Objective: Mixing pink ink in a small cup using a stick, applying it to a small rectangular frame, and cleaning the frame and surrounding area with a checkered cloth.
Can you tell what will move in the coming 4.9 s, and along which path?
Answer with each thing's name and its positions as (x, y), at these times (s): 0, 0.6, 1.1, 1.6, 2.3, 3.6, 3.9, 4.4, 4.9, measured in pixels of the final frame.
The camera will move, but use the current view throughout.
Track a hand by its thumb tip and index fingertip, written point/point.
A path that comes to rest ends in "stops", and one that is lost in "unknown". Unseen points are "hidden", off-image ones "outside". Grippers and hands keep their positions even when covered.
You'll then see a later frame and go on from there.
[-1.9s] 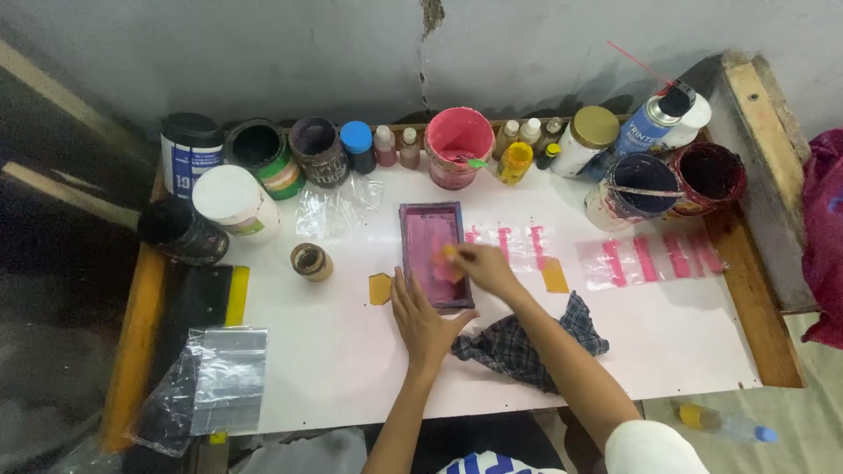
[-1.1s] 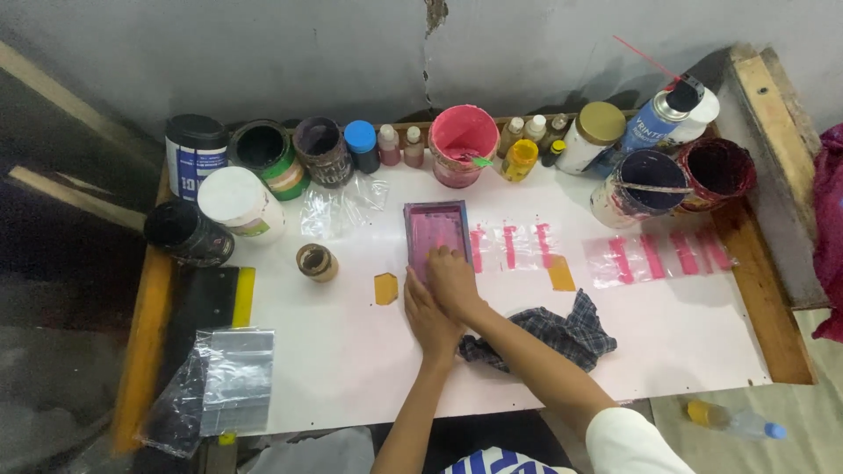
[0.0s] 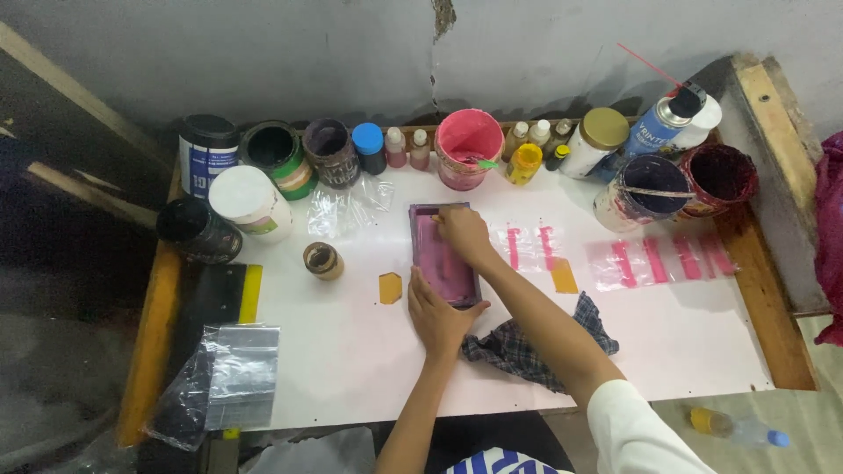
small yellow squeegee: (444, 216) (443, 267) (446, 240) (444, 254) (447, 279) (441, 230) (444, 262) (455, 235) (451, 227)
left hand: (491, 303)/(417, 270) (469, 300)/(418, 270) (489, 304)/(418, 270) (480, 303)/(419, 268) (481, 318)/(414, 253) (420, 250)/(416, 228) stops
right hand: (441, 221)/(443, 221) (451, 274)/(444, 273) (445, 243)/(441, 239) (451, 258)/(438, 254) (455, 289)/(442, 282) (445, 236)/(437, 233) (449, 267)/(440, 263) (451, 238)/(457, 245) (451, 230)/(457, 233)

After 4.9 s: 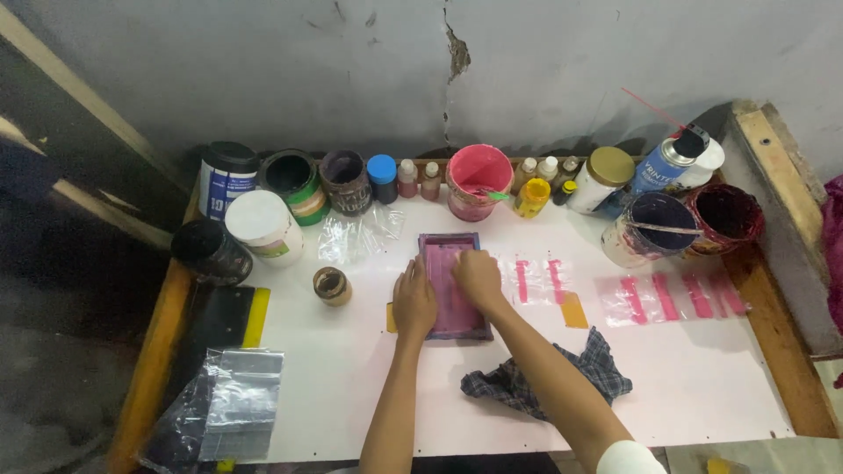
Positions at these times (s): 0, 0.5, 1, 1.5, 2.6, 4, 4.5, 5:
small yellow squeegee: (458, 259) (449, 248) (449, 282) (453, 313) hidden (450, 281) (452, 320) (453, 258)
left hand: (425, 279)/(421, 258) (425, 279)/(421, 257) (426, 281)/(420, 258) (427, 280)/(421, 256) (473, 343)/(428, 279) (482, 340)/(426, 278) (478, 339)/(427, 279) (487, 337)/(426, 278)
right hand: (458, 262)/(464, 266) (451, 250)/(447, 251) (456, 289)/(446, 284) (466, 318)/(452, 316) (448, 293)/(451, 292) (455, 284)/(448, 283) (459, 332)/(454, 325) (458, 262)/(451, 260)

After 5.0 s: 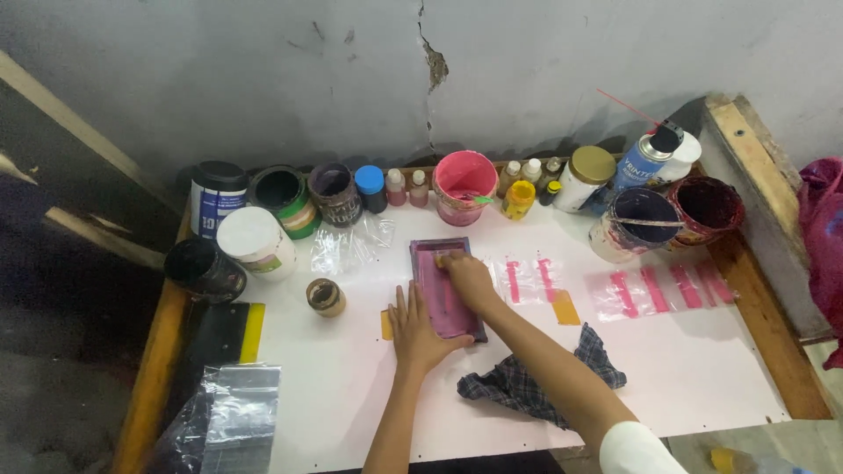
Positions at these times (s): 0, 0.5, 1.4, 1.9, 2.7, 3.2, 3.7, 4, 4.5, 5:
small yellow squeegee: (444, 262) (448, 308) hidden hidden (435, 269) (440, 302) (443, 316) (443, 317) (442, 300) (434, 258)
left hand: (480, 338)/(417, 283) (470, 339)/(419, 284) (465, 341)/(418, 283) (472, 344)/(419, 283) (478, 340)/(418, 284) (468, 341)/(420, 284) (457, 351)/(412, 287) (421, 285)/(409, 265) (421, 280)/(416, 256) (418, 284)/(414, 257)
right hand: (449, 266)/(442, 264) (459, 314)/(449, 312) (442, 296)/(444, 293) (441, 290)/(443, 289) (442, 272)/(435, 271) (447, 309)/(439, 307) (451, 321)/(444, 323) (453, 321)/(443, 324) (445, 302)/(440, 304) (441, 260)/(430, 260)

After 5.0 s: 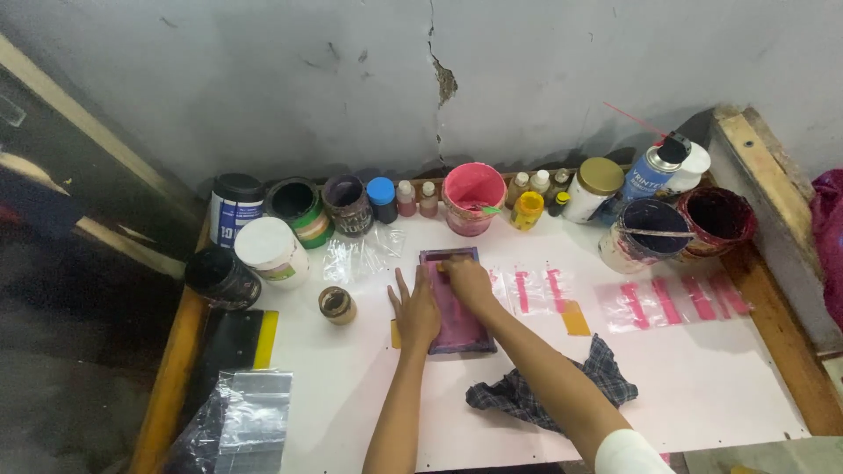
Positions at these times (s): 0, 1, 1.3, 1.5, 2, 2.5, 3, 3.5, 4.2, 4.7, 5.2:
small rectangular screen frame with pink ink: (456, 300) (456, 300) (456, 300) (456, 300) (456, 300) (456, 300) (456, 300) (456, 299) (453, 295) (429, 302) (369, 309)
small yellow squeegee: (444, 267) (456, 338) (453, 279) (451, 281) (457, 327) (459, 342) (377, 382) stops
left hand: (428, 293)/(424, 266) (429, 291)/(424, 268) (429, 294)/(425, 267) (428, 292)/(424, 267) (428, 293)/(422, 266) (430, 291)/(423, 266) (436, 312)/(417, 301) (436, 319)/(429, 312) (428, 317)/(425, 307) (406, 329)/(402, 320) (347, 346)/(338, 334)
right hand: (450, 269)/(439, 269) (469, 342)/(458, 344) (461, 281)/(449, 280) (461, 283)/(449, 281) (468, 335)/(457, 334) (461, 344)/(465, 346) (561, 314)/(562, 301) (577, 325)/(567, 309) (578, 327)/(570, 311) (578, 326)/(579, 302) (430, 365)/(419, 340)

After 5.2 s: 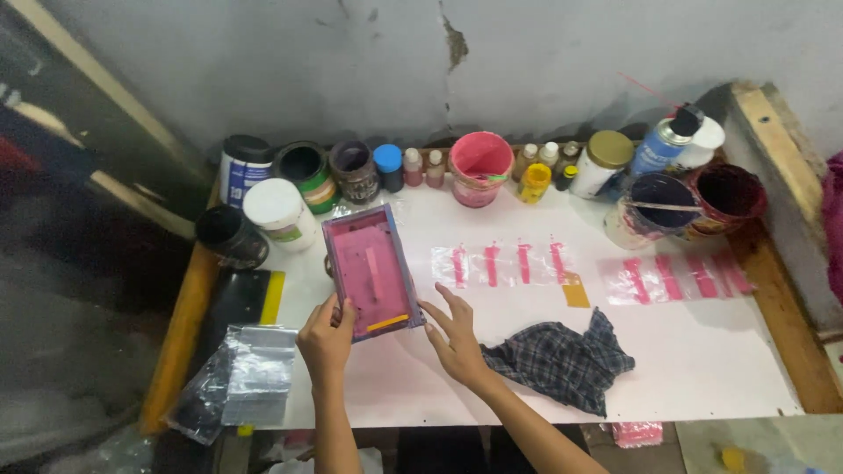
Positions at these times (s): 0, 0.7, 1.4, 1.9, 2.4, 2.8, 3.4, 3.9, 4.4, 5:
small rectangular screen frame with pink ink: (371, 273) (346, 299) stops
clear plastic strip with pink prints: (502, 265) (502, 265) (502, 265) (505, 265) (505, 263) (507, 263) (567, 262) (568, 268) (655, 280) (674, 278)
left hand: (349, 304)/(340, 292) (330, 333)/(315, 325) (354, 331)/(336, 324) (442, 280)/(427, 266) (435, 271)/(430, 274) (439, 271)/(437, 273) (480, 270)/(471, 269) (496, 270)/(496, 270) (592, 282)/(592, 269) (614, 292)/(614, 270)
right hand: (428, 326)/(419, 302) (402, 342)/(391, 318) (435, 323)/(432, 300) (579, 271)/(582, 266) (567, 268)/(567, 270) (568, 264)/(566, 265) (632, 261)/(634, 258) (639, 275)/(638, 265) (742, 281)/(732, 265) (757, 275)/(749, 262)

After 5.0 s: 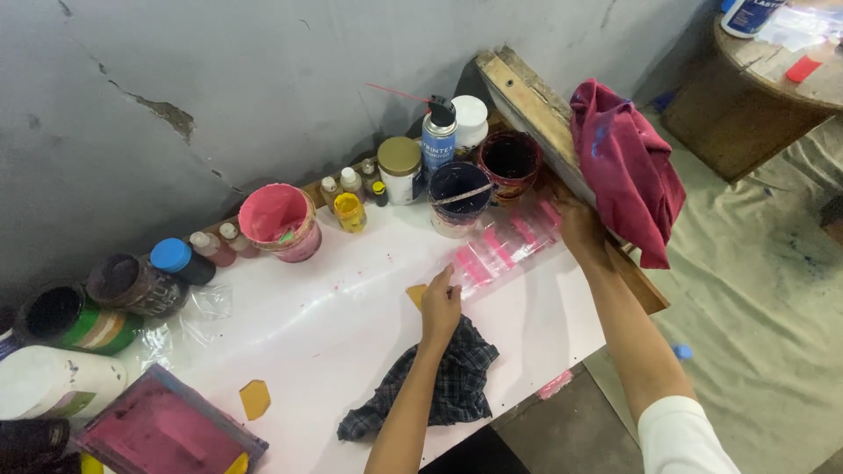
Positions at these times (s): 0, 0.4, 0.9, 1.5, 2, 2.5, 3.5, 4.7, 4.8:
dark checkered cloth: (428, 383) (428, 383) (428, 383) (381, 396) (378, 393) (388, 377) (377, 318) (309, 323) (298, 345)
left hand: (457, 286)/(450, 265) (460, 284)/(451, 263) (433, 304)/(423, 292) (368, 380)/(366, 376) (359, 384)/(358, 377) (361, 413)/(355, 407) (301, 373)/(302, 362) (275, 385)/(271, 378) (272, 388)/(267, 380)
right hand: (559, 216)/(550, 208) (553, 209)/(550, 203) (497, 308)/(496, 288) (393, 368)/(392, 360) (375, 435)/(376, 386) (391, 373)/(405, 377) (368, 324)/(360, 301) (288, 334)/(286, 305) (283, 360)/(276, 333)

